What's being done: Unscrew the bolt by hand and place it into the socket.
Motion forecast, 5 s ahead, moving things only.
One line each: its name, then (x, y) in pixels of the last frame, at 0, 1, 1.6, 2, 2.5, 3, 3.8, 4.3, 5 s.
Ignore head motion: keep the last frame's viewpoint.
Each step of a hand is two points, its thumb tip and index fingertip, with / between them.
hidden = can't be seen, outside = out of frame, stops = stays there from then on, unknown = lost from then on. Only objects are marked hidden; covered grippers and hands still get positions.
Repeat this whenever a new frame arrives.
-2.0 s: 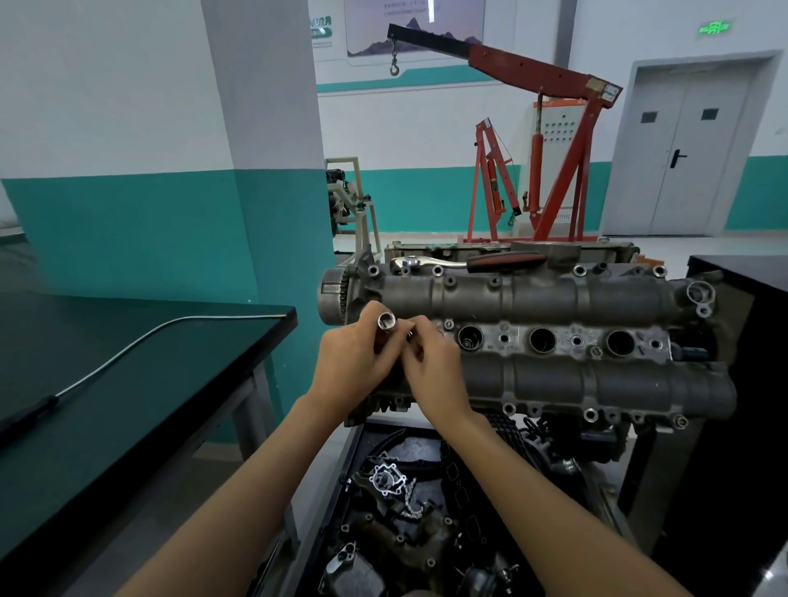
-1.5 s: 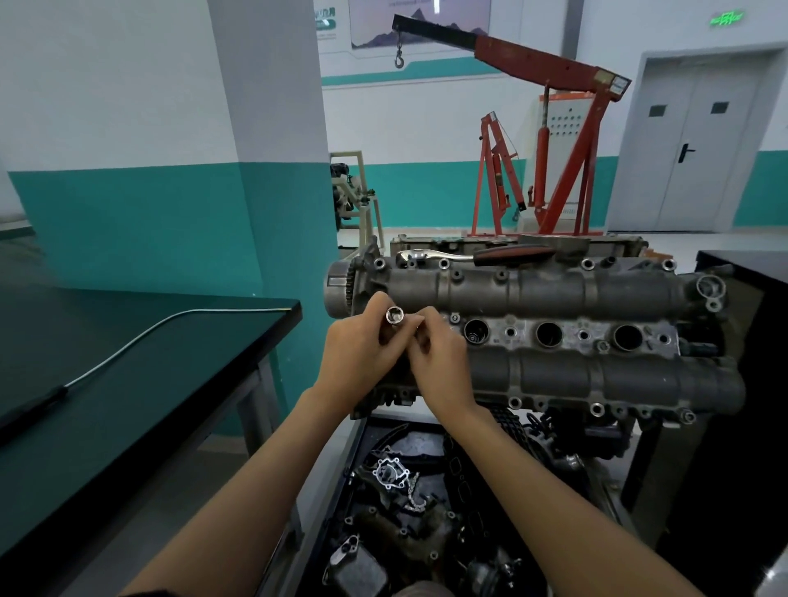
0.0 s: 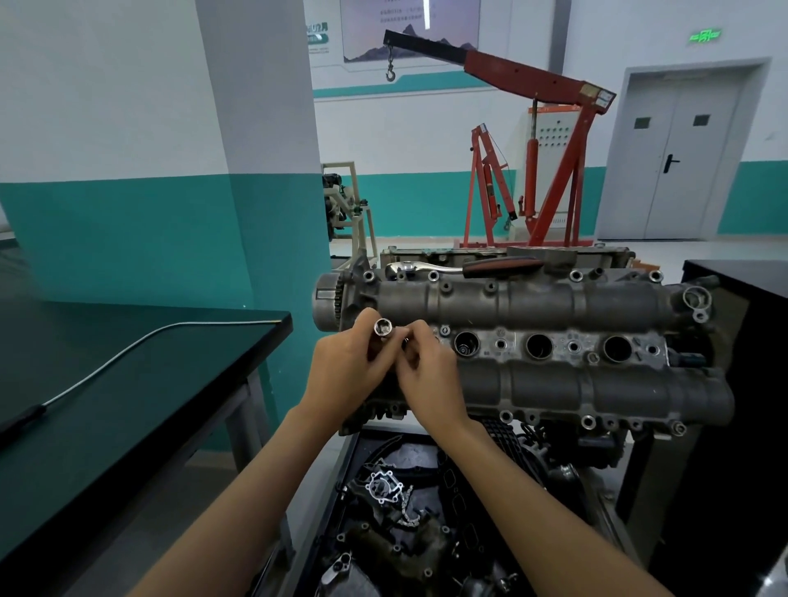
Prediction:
left hand: (402, 331)/(376, 342) (397, 333)/(388, 326) (403, 333)/(387, 331) (399, 332)/(385, 330) (399, 331)/(385, 332) (403, 325)/(379, 334) (402, 331)/(374, 342) (399, 325)/(384, 330) (402, 331)/(379, 336)
right hand: (391, 340)/(396, 349) (396, 342)/(385, 337) (396, 340)/(382, 330) (386, 339)/(396, 342) (393, 339)/(390, 333) (393, 338)/(385, 326) (386, 338)/(393, 341) (392, 337)/(386, 324) (390, 339)/(390, 322)

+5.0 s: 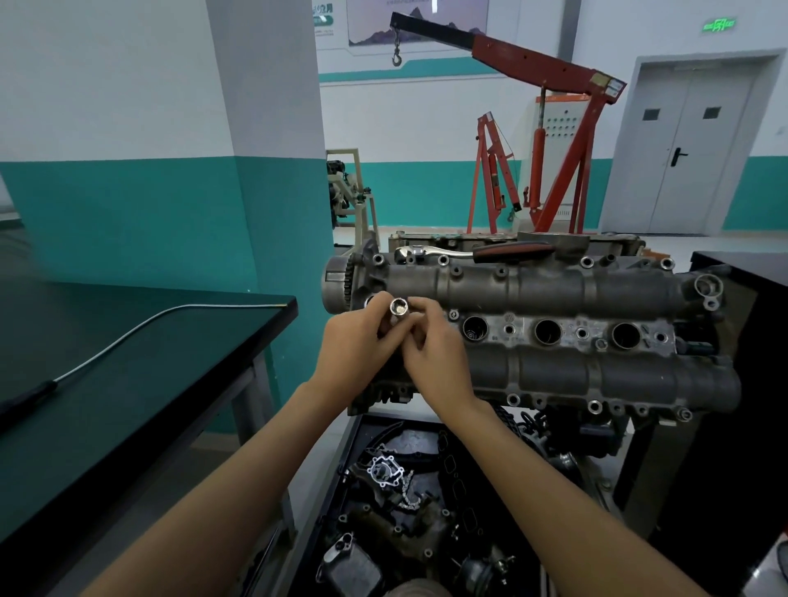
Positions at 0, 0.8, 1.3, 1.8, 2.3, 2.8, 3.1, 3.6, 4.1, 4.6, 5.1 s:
right hand: (399, 322)/(399, 306) (399, 324)/(401, 305) (406, 330)/(395, 311) (407, 325)/(407, 328) (405, 327)/(402, 321) (399, 324)/(402, 326) (396, 321)/(403, 321) (403, 325)/(406, 329) (404, 325)/(407, 332) (404, 326)/(396, 311) (406, 326)/(396, 318)

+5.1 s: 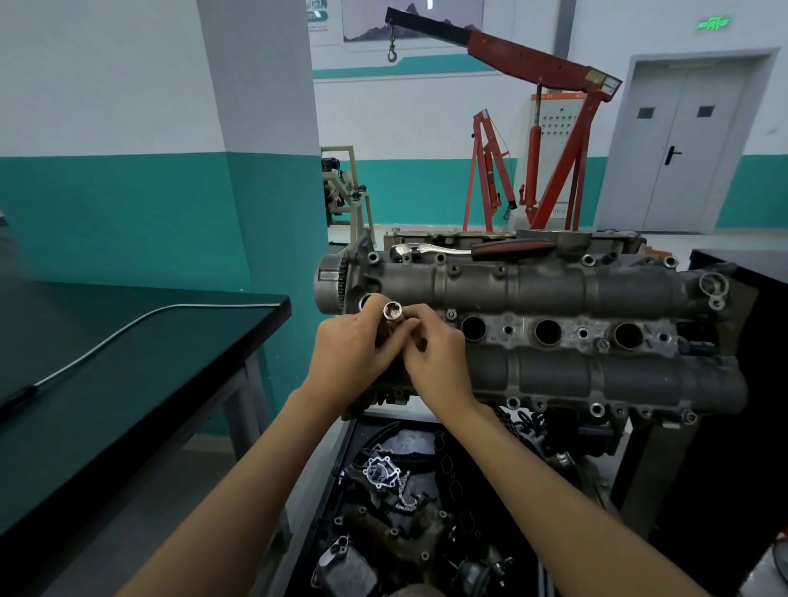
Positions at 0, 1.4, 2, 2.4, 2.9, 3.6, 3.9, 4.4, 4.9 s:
left hand: (410, 316)/(387, 317) (412, 314)/(400, 304) (415, 315)/(388, 321) (411, 314)/(380, 328) (407, 312)/(384, 322) (410, 311)/(383, 323) (403, 309)/(387, 313) (408, 310)/(397, 310) (407, 309)/(380, 320)
right hand: (402, 327)/(392, 318) (402, 325)/(401, 330) (398, 324)/(395, 326) (394, 324)/(401, 315) (395, 320)/(398, 313) (395, 324)/(404, 330) (400, 322)/(392, 316) (398, 325)/(393, 321) (402, 323)/(403, 331)

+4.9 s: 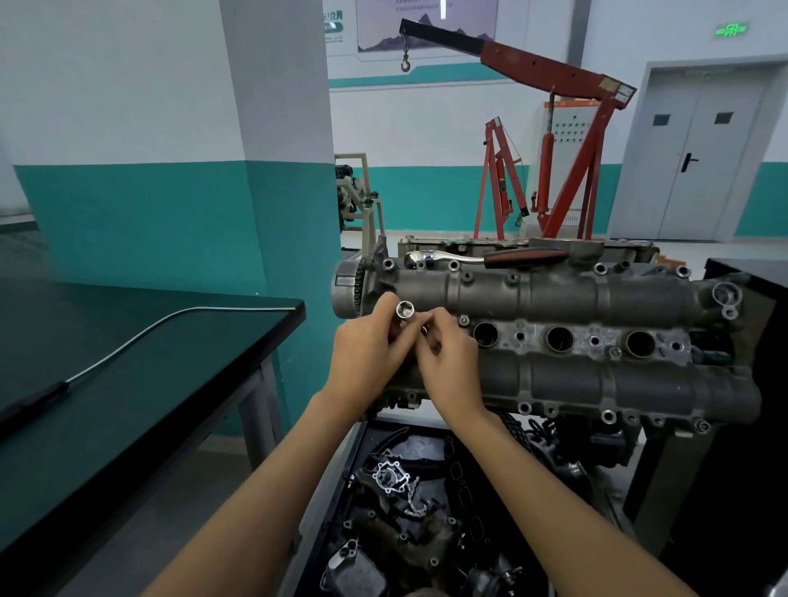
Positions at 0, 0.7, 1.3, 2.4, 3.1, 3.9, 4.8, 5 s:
left hand: (422, 314)/(395, 324) (423, 315)/(396, 326) (416, 316)/(404, 315) (419, 312)/(394, 325) (429, 323)/(402, 323) (422, 315)/(400, 322) (421, 314)/(410, 313) (418, 311)/(399, 314)
right hand: (416, 328)/(417, 335) (413, 330)/(420, 336) (412, 329)/(411, 328) (409, 325)/(419, 334) (410, 329)/(418, 334) (412, 330)/(405, 320) stops

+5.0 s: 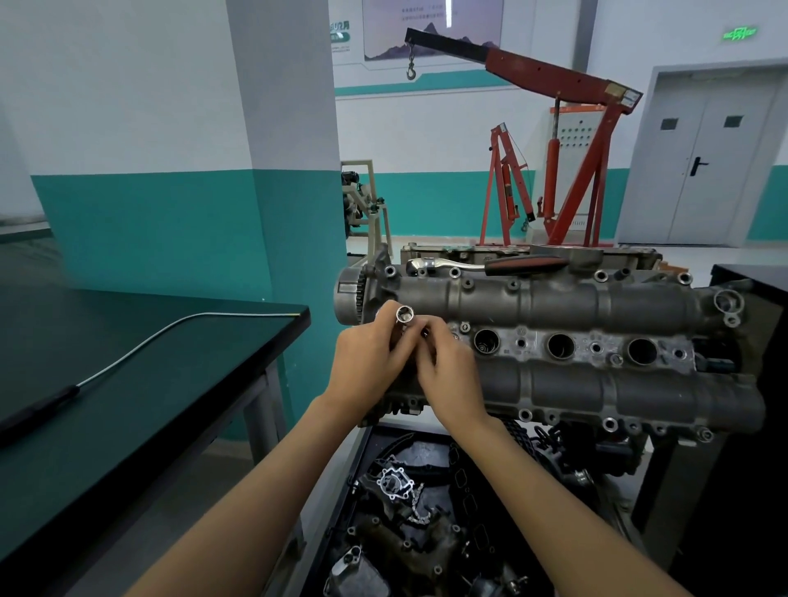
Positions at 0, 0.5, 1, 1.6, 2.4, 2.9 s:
right hand: (413, 335)/(407, 323) (414, 334)/(412, 330) (407, 331)/(417, 337) (411, 336)/(410, 345) (415, 332)/(405, 325) (414, 334)/(403, 317)

